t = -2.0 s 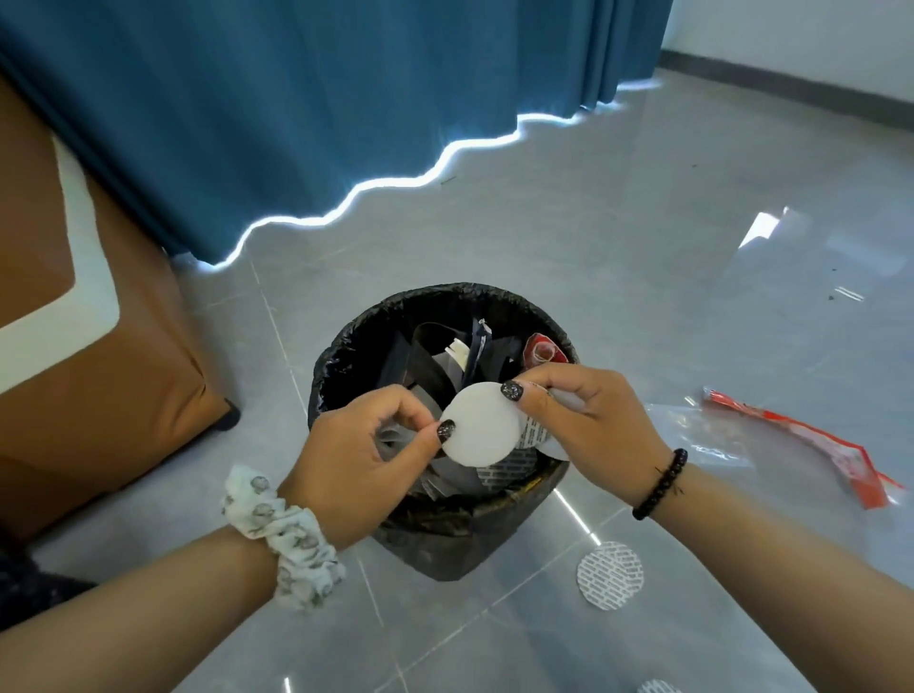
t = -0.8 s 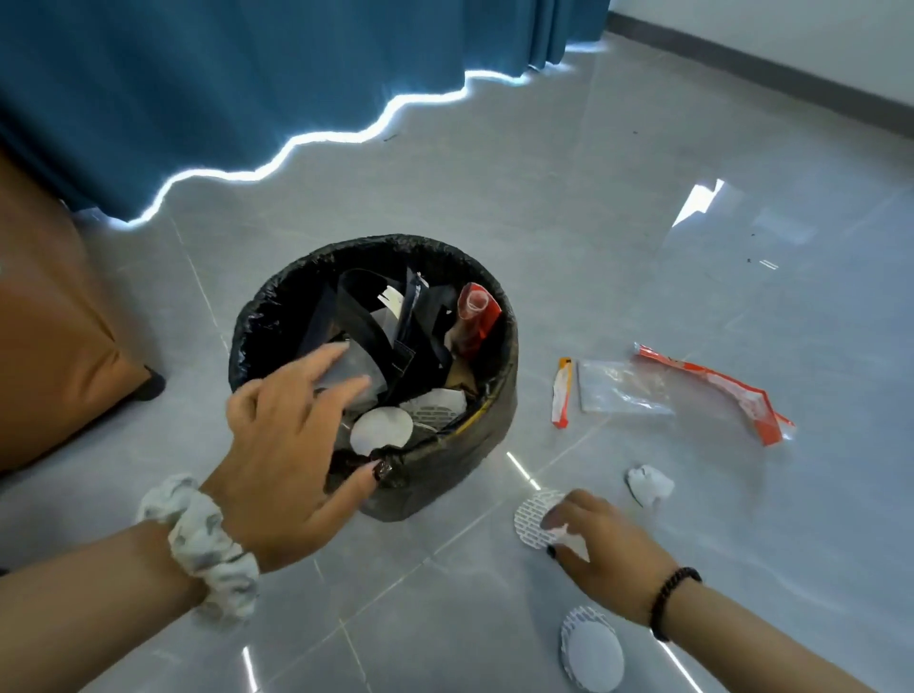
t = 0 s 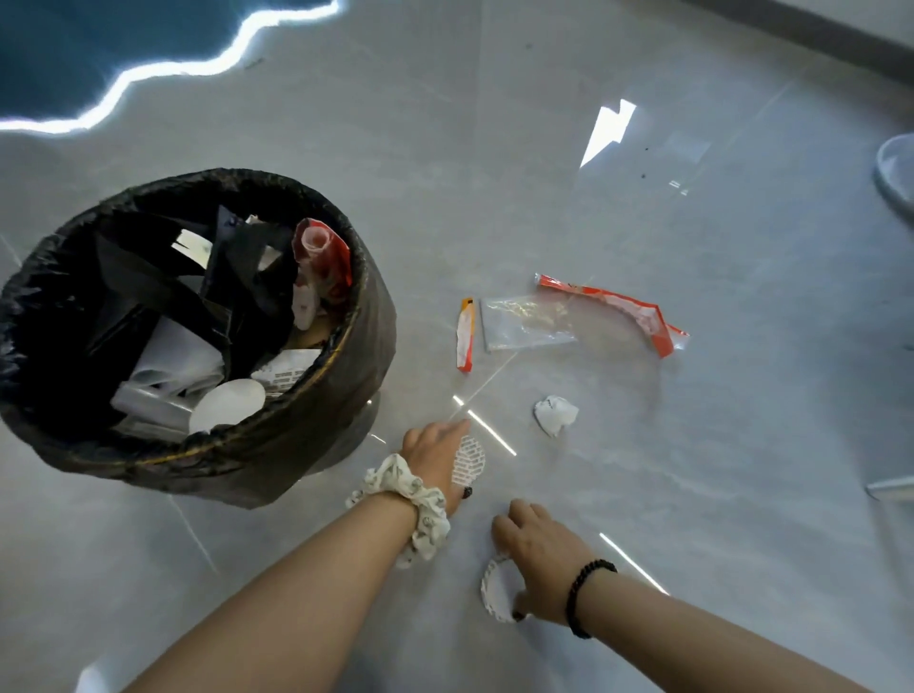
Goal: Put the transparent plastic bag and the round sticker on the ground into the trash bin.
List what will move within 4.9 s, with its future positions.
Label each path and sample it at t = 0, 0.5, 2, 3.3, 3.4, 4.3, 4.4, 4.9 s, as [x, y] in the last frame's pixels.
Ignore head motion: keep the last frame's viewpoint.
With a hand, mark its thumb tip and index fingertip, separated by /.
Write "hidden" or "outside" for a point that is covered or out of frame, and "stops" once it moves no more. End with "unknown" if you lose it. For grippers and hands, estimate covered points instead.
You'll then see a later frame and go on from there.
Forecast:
printed round sticker: [464, 459] [448, 495] [267, 327] stops
white round sticker with printed backing: [504, 587] [521, 467] [306, 328] stops
transparent plastic bag: [527, 321] [527, 321] [509, 318] [447, 478] [444, 501] [172, 441] [196, 434] [289, 450]
small orange and white wrapper: [466, 336] [466, 336] [466, 336] [481, 449] [520, 449] [334, 398] [314, 392] [216, 365]
left hand: [464, 476]/[466, 410] [449, 493]/[438, 493] [221, 315]/[234, 322] [381, 475]/[387, 444] [416, 489]/[383, 458] [72, 435]/[145, 369] [98, 425]/[161, 361] [188, 501]/[226, 435]
right hand: [513, 595]/[502, 541] [515, 462]/[523, 451] [495, 335]/[523, 299] [482, 461]/[493, 457] [482, 503]/[499, 487] [255, 241]/[261, 230] [271, 333]/[263, 333] [407, 438]/[353, 408]

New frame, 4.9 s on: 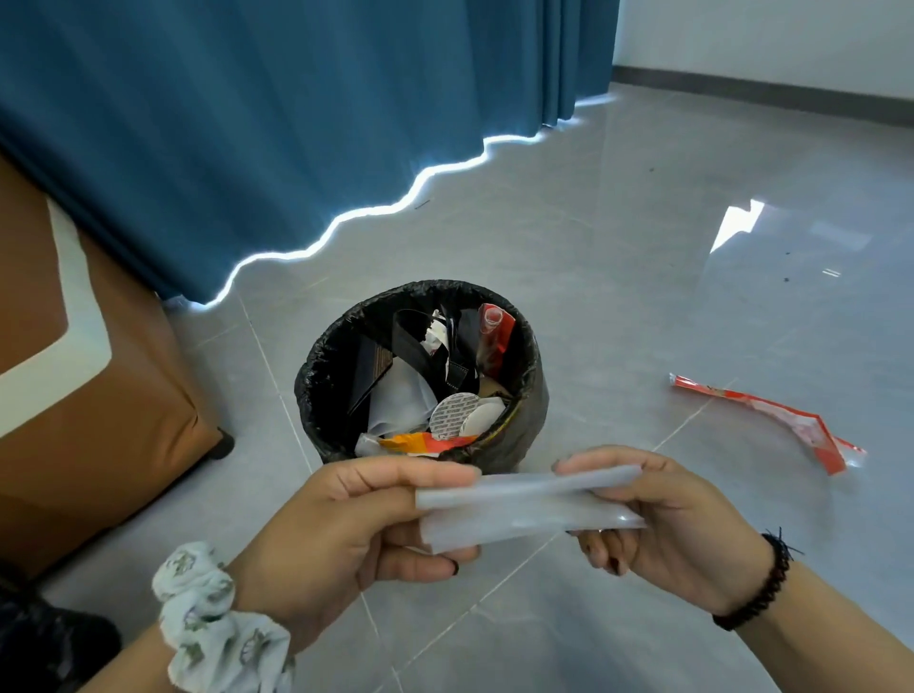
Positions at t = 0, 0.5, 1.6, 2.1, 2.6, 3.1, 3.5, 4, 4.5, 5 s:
transparent plastic bag: [526, 509] [513, 511] [613, 496] [565, 462] [452, 428] [440, 442] stops
long red and clear plastic wrapper: [774, 412] [774, 412] [777, 408] [729, 411] [630, 376] [641, 390] [619, 514] [633, 582] [650, 624] [647, 609]
left hand: [457, 534]/[481, 493] [454, 510]/[469, 488] [576, 510]/[578, 494] [518, 483]/[531, 450] [393, 438]/[437, 424] [469, 469]/[495, 480] [571, 508]/[581, 509] [595, 574]/[598, 559] [574, 562]/[609, 566] [618, 605]/[614, 588]
right hand: [610, 512]/[553, 485] [574, 505]/[554, 495] [791, 467]/[798, 432] [757, 467]/[754, 444] [656, 437]/[662, 401] [670, 469]/[660, 441] [691, 641]/[640, 585] [641, 572]/[621, 558] [653, 572]/[621, 573] [636, 567]/[632, 511]

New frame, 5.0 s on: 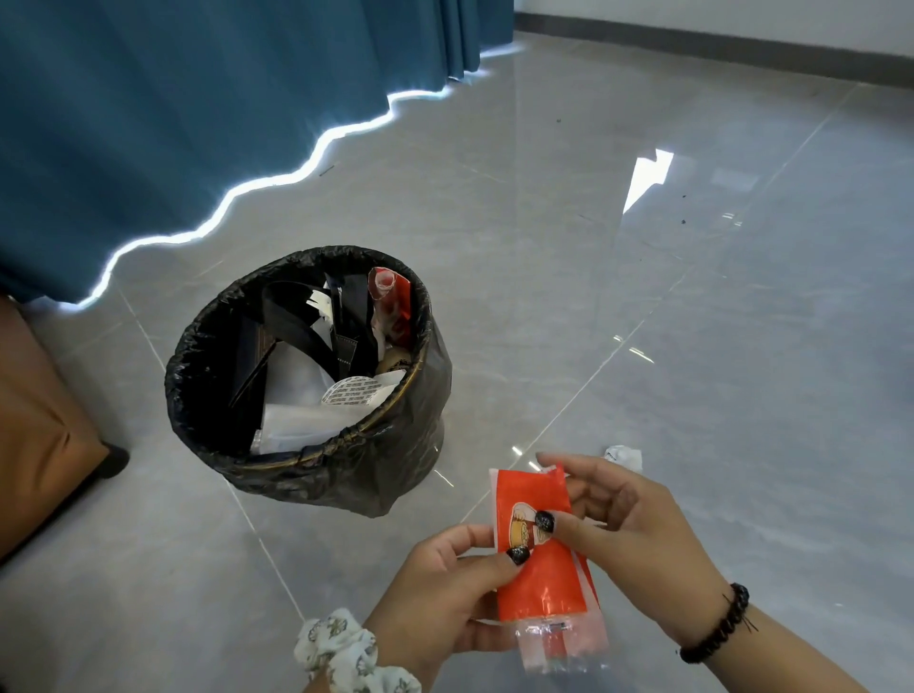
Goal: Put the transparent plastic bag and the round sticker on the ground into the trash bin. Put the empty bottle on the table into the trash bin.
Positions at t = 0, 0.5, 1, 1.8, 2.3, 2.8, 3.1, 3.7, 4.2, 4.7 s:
black-lined trash bin full of litter: [308, 377] [308, 377] [308, 377] [308, 377] [308, 377] [308, 377] [314, 382] [323, 364] [327, 371] [391, 346]
long red and clear plastic wrapper: [544, 562] [523, 561] [524, 546] [490, 529] [289, 397] [327, 420] [287, 412] [294, 418] [309, 437] [497, 614]
crumpled white paper: [623, 459] [623, 459] [623, 459] [619, 463] [580, 458] [381, 345] [347, 393] [589, 627] stops
left hand: [525, 560]/[523, 543] [504, 537]/[496, 512] [510, 526]/[498, 516] [480, 534]/[457, 504] [285, 417]/[252, 401] [306, 437]/[327, 452] [304, 416]/[273, 381] [299, 416]/[277, 460] [310, 453]/[329, 456] [135, 428]/[117, 449]
right hand: [540, 519]/[531, 465] [562, 536]/[522, 532] [537, 541]/[524, 522] [612, 463]/[614, 421] [573, 477]/[579, 461] [401, 362]/[377, 327] [383, 375]/[387, 399] [388, 379]/[383, 400] [400, 432]/[402, 401] [532, 537]/[514, 441]

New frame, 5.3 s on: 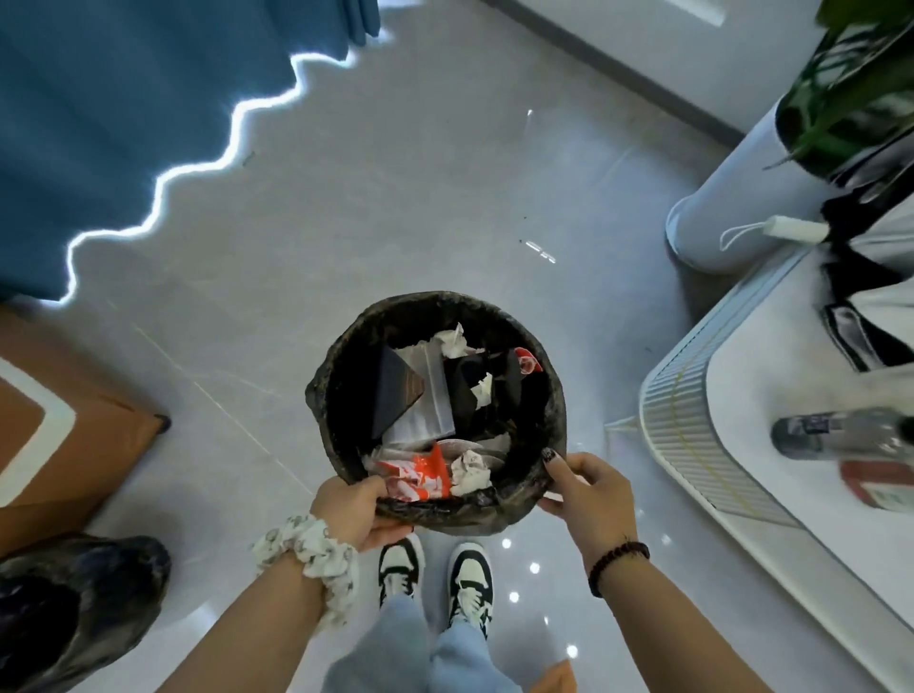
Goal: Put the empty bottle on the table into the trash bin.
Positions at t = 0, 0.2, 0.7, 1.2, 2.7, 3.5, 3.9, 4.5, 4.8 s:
black-lined trash bin full of litter: [438, 412] [464, 399] [535, 389] [590, 420] [525, 391] [527, 379] stops
trash bin with loose black liner: [74, 612] [74, 612] [74, 612] [74, 612] [74, 612] [74, 612] [5, 629] [86, 588] [115, 551]
left hand: [395, 492]/[401, 485] [418, 481]/[426, 472] [508, 478]/[519, 472] [608, 490]/[616, 497] [482, 443]/[487, 447] [147, 599]/[161, 581] [55, 636]/[92, 615] [144, 614]/[141, 615] [184, 598]/[184, 589]
right hand: [546, 458]/[545, 474] [585, 450]/[579, 462] [714, 441]/[721, 427] [763, 444]/[771, 426] [534, 428]/[533, 425] [178, 545]/[168, 550] [170, 609]/[154, 617] [200, 539]/[196, 538] [180, 517]/[221, 477]

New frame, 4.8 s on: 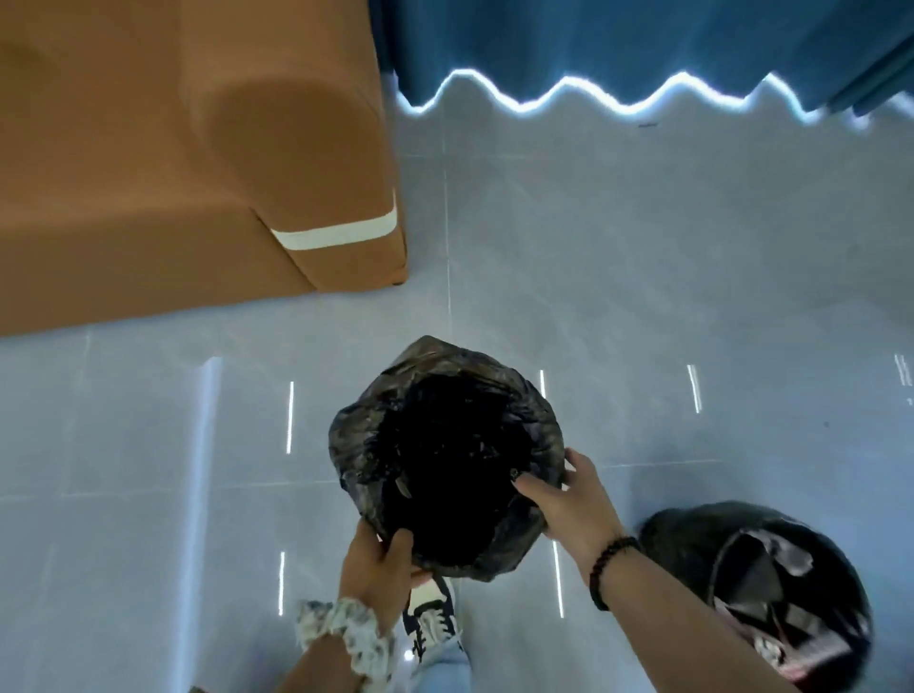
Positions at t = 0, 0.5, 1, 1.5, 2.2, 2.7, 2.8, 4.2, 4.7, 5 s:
trash bin with loose black liner: [447, 459] [551, 500] [624, 609] [615, 669] [511, 576] [459, 558] [473, 541] [668, 665] [661, 657] outside
printed round sticker: [403, 486] [403, 486] [403, 486] [457, 516] outside [767, 608] [757, 600] stops
left hand: [408, 528]/[397, 504] outside/[651, 673] outside outside outside outside/[613, 670] [636, 679]/[617, 665] outside outside outside
right hand: [505, 473]/[537, 452] outside outside outside outside [844, 670]/[839, 650] [847, 675]/[845, 655] outside outside outside

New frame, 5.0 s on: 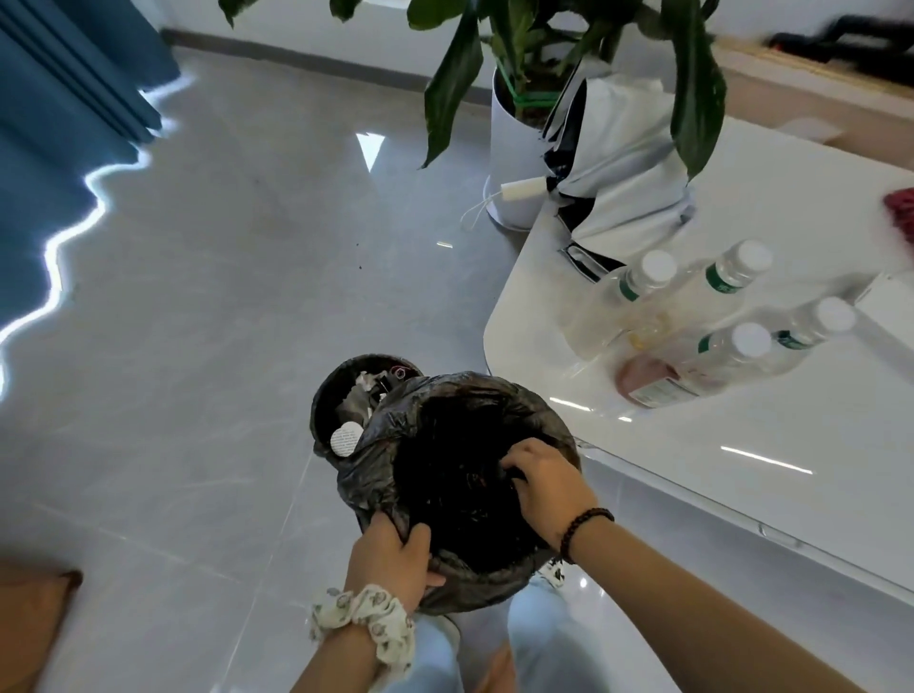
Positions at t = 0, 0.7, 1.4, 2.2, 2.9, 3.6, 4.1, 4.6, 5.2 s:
trash bin with loose black liner: [460, 489] [452, 452] [442, 459] [443, 445] [474, 443] [473, 465] [525, 465] [524, 477] [512, 461]
dark bottle with black cap: [486, 469] [488, 418] [488, 418] [488, 418] [488, 418] hidden hidden hidden hidden
clear bottle with green label and white cap: [614, 303] [614, 302] [503, 388] [474, 480] [524, 456] stops
white-capped bottle with reddish bottom: [688, 366] [688, 366] [688, 366] [688, 366] [665, 370] [511, 402] [514, 426] stops
white-capped bottle with yellowish bottom: [695, 293] [695, 293] [695, 293] [695, 293] [695, 293] [695, 293] [695, 293] [695, 293] [673, 284]
left hand: [420, 521]/[417, 534] [422, 490]/[413, 504] [417, 497]/[418, 507] [419, 499]/[411, 505] [443, 480]/[440, 489] [449, 493]/[440, 501] [471, 494]/[473, 487] [484, 496]/[486, 501] [477, 485]/[476, 490]
right hand: [518, 473]/[497, 456] [621, 284]/[630, 235] [533, 375]/[531, 319] [490, 474]/[476, 438] [698, 359]/[691, 317] [525, 380]/[529, 339] [511, 430]/[515, 393] [674, 323]/[679, 294] [685, 276]/[710, 229]

